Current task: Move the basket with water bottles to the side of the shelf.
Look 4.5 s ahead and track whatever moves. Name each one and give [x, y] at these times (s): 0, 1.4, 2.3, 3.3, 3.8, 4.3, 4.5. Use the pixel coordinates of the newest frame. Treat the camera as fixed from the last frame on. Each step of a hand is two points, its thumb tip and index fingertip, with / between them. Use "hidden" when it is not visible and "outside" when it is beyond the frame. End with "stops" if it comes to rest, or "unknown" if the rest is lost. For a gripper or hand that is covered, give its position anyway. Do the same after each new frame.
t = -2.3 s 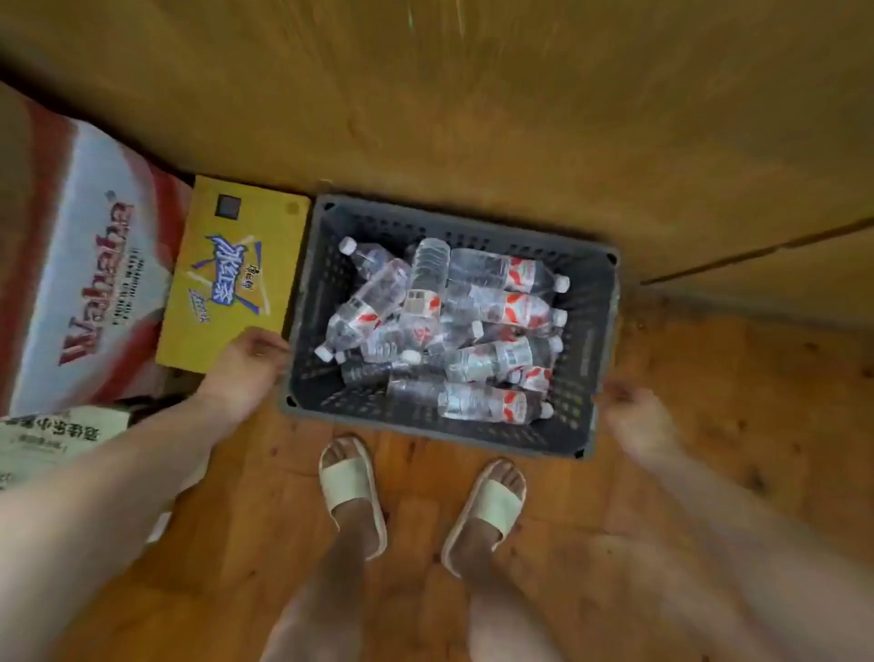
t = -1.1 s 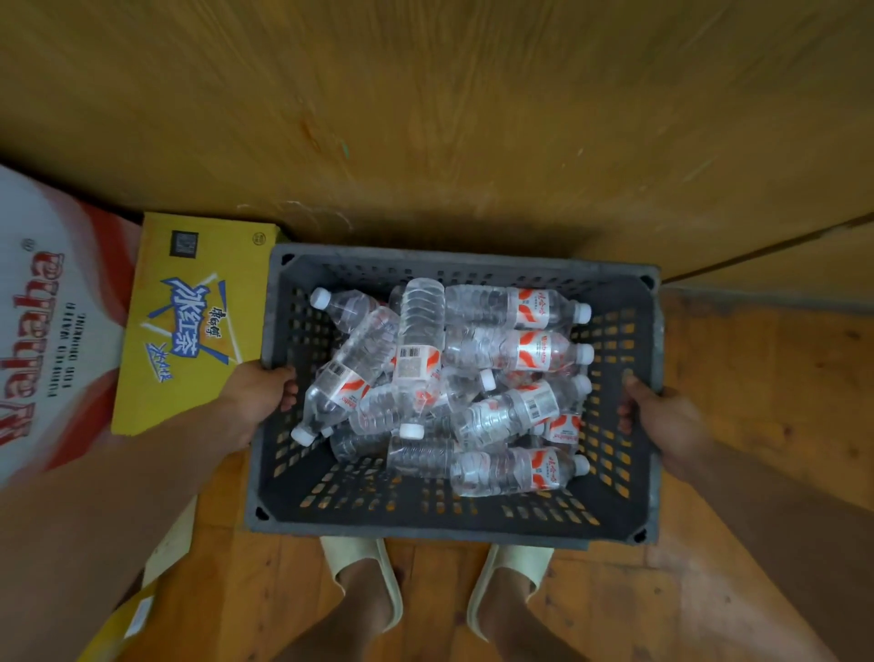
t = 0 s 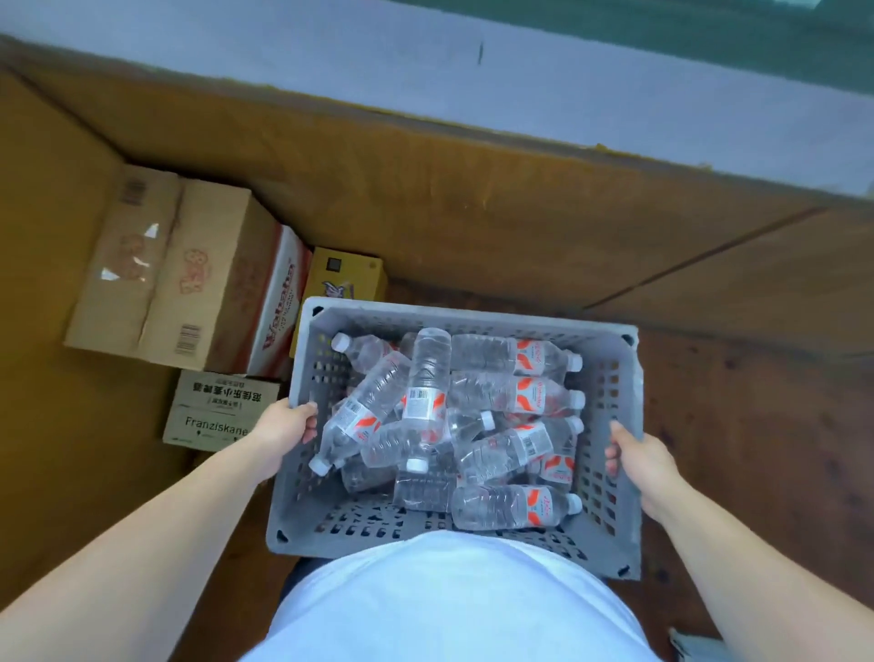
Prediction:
gray plastic basket: [457, 437] [336, 621] outside outside outside outside outside
clear water bottle with red-white label: [513, 508] [414, 531] outside outside outside outside outside
clear water bottle with red-white label: [519, 449] [353, 550] outside outside outside outside outside
clear water bottle with red-white label: [426, 396] outside outside outside outside outside outside
left hand: [311, 406]/[312, 416] outside outside unknown
right hand: [614, 425]/[607, 448] [347, 432]/[354, 438] outside unknown

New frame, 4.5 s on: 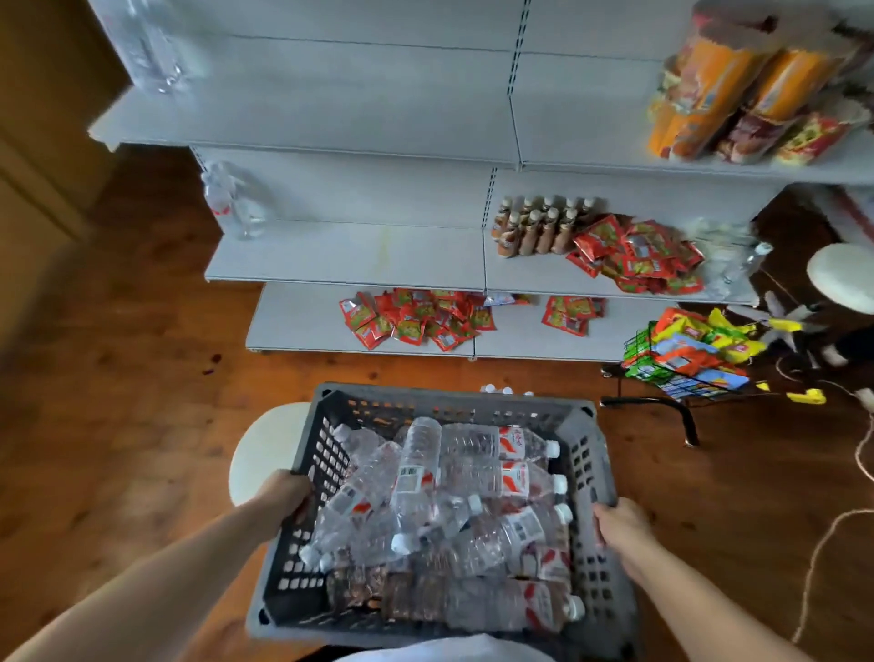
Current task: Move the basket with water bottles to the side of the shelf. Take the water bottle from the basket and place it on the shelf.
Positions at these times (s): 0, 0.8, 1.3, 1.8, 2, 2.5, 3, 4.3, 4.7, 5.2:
gray plastic basket: [448, 519] [372, 287] [348, 244] [267, 223] [218, 245] [46, 278] [17, 322] [158, 430] stops
clear water bottle with red-white label: [511, 605] [433, 348] [417, 279] [341, 262] [294, 274] [151, 286] [115, 308] [220, 411] stops
clear water bottle with red-white label: [508, 538] [432, 311] [402, 254] [333, 237] [286, 252] [139, 268] [93, 301] [202, 400] stops
clear water bottle with red-white label: [414, 480] [351, 264] [322, 238] [249, 216] [196, 241] [18, 286] outside [142, 446] stops
left hand: [300, 499]/[307, 507] [255, 273]/[265, 276] [235, 251]/[247, 255] [140, 218]/[151, 228] [90, 262]/[102, 272] outside outside [112, 457]/[113, 455] [145, 449]/[153, 440] [153, 444]/[163, 433]
right hand: [600, 508]/[593, 524] [495, 281]/[495, 286] [451, 221]/[452, 221] [377, 206]/[377, 208] [323, 211]/[327, 220] [163, 209]/[165, 216] [100, 242]/[101, 244] [182, 365]/[184, 364] [170, 389]/[171, 394] [185, 382]/[183, 389]

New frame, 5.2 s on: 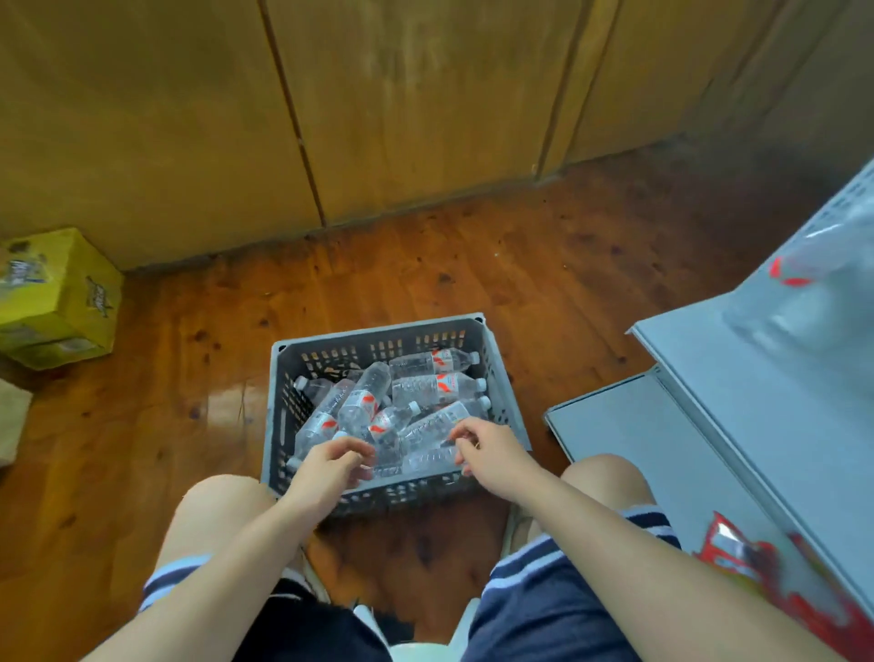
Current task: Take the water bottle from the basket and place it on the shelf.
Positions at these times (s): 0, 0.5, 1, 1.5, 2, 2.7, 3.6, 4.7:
clear water bottle with red-white label: [434, 460] [434, 460] [434, 460] [434, 460] [448, 460] [459, 416] [681, 526] [846, 340]
left hand: [348, 462]/[370, 463] [482, 398]/[505, 409] [470, 422]/[485, 433] [466, 426]/[467, 433] [436, 449]/[419, 462] [472, 396]/[430, 393] [648, 566]/[591, 522] [722, 345]/[726, 319]
right hand: [462, 437]/[451, 440] [564, 452]/[544, 448] [568, 455]/[540, 452] [506, 413]/[495, 415] [475, 461]/[462, 439] [480, 434]/[473, 411] [670, 527]/[677, 500] [799, 361]/[866, 347]

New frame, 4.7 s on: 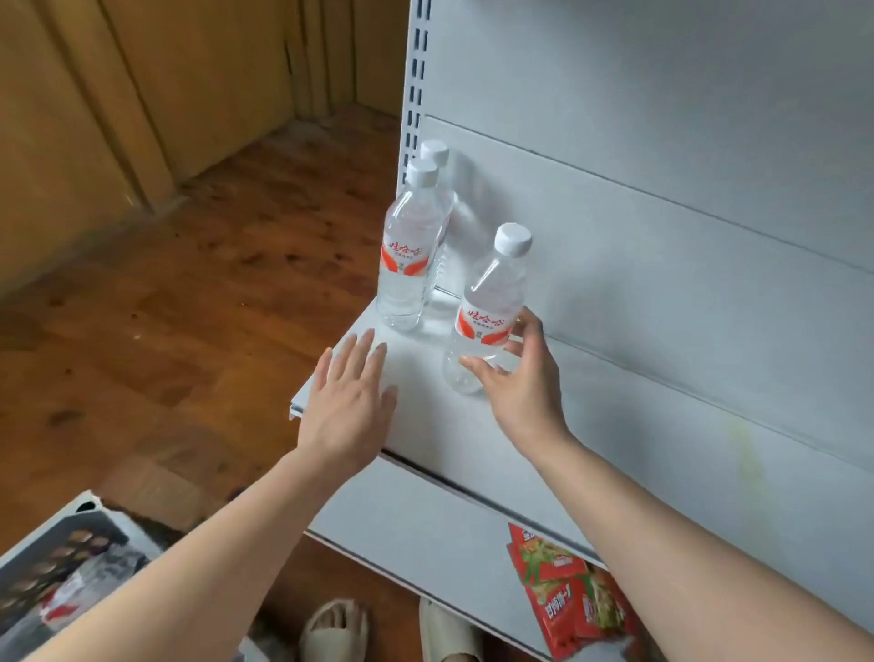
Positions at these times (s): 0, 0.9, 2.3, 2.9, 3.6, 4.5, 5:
clear water bottle with red-white label: [486, 311] [467, 238] stops
left hand: [392, 378]/[382, 338] [378, 418]/[377, 378] outside outside outside outside outside
right hand: [463, 359]/[503, 311] [453, 367]/[450, 367] outside outside outside outside outside

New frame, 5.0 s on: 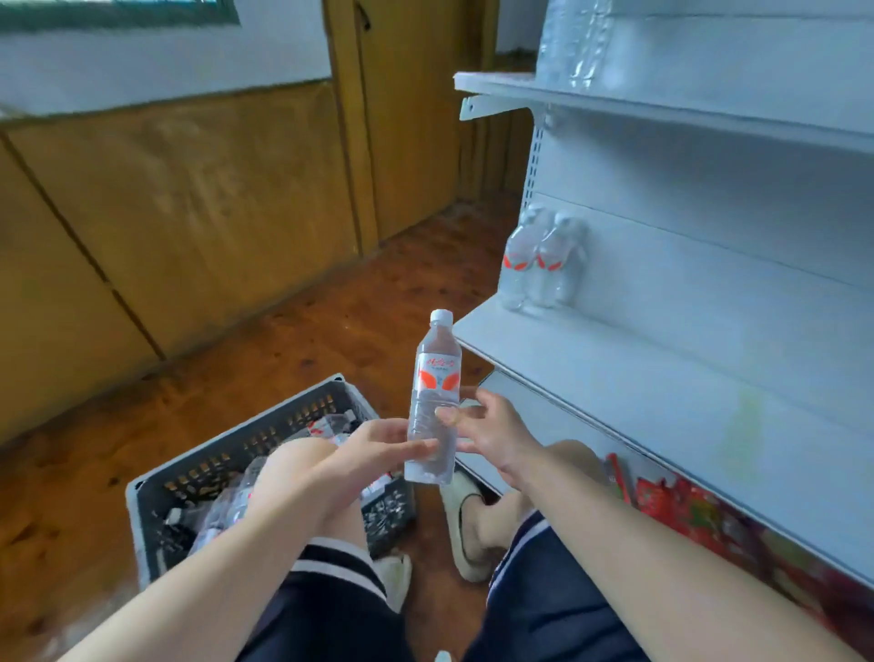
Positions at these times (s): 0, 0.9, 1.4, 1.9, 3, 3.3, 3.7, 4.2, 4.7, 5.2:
clear water bottle with red-white label: [434, 399] [545, 301] [544, 272] stops
clear water bottle with red-white label: [247, 491] [247, 491] [247, 491] [247, 491] [247, 491] [247, 491] [247, 491] [242, 493] [238, 492] [271, 463]
left hand: [437, 445]/[439, 442] [501, 361]/[500, 327] [498, 375]/[499, 329] [480, 367]/[483, 351] [296, 485]/[305, 475] [238, 528]/[249, 516] [219, 555]/[226, 545] [242, 534]/[228, 537] [245, 509]/[243, 525] [253, 458]/[249, 493]
right hand: [435, 410]/[445, 396] [530, 326]/[554, 302] [531, 295]/[553, 290] [499, 362]/[494, 361] [358, 454]/[351, 455] [328, 458]/[321, 462] [285, 473]/[280, 479] [272, 500]/[273, 506] [286, 489]/[283, 489] [299, 486]/[285, 434]

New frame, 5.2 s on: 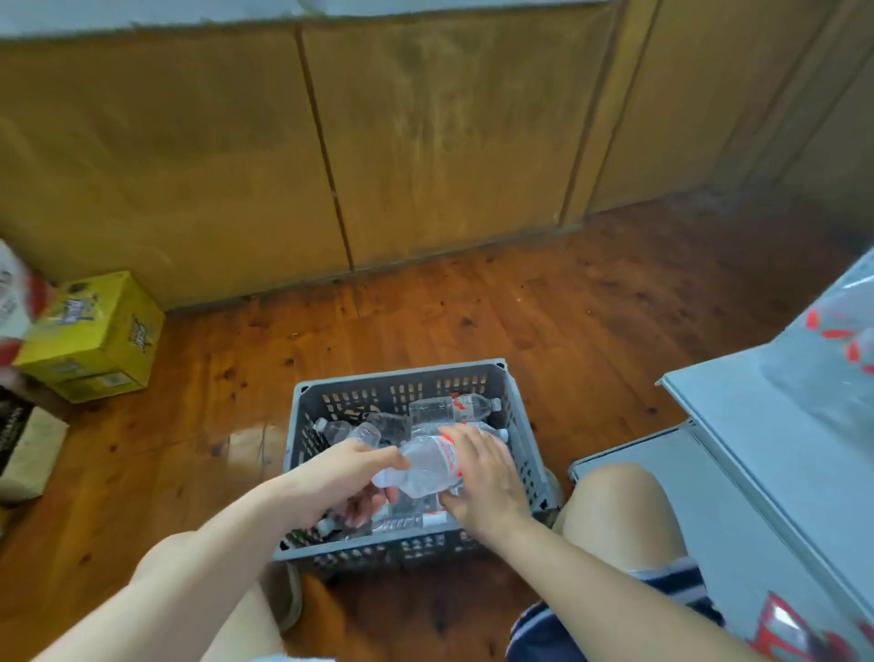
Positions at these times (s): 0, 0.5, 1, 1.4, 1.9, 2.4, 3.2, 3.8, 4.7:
clear water bottle with red-white label: [421, 467] [503, 425] [616, 459] [765, 533] [818, 543] outside outside stops
left hand: [407, 459]/[392, 498] [460, 502]/[446, 481] [603, 599]/[569, 501] [714, 631]/[694, 544] [759, 613]/[754, 527] [772, 476]/[805, 426] [691, 499]/[749, 444] [710, 478]/[721, 441] [433, 522]/[447, 525]
right hand: [436, 494]/[440, 429] [481, 445]/[493, 402] [625, 443]/[603, 429] [758, 522]/[748, 504] [793, 542]/[817, 534] [873, 445]/outside outside [820, 461]/[817, 453] [515, 556]/[509, 550]

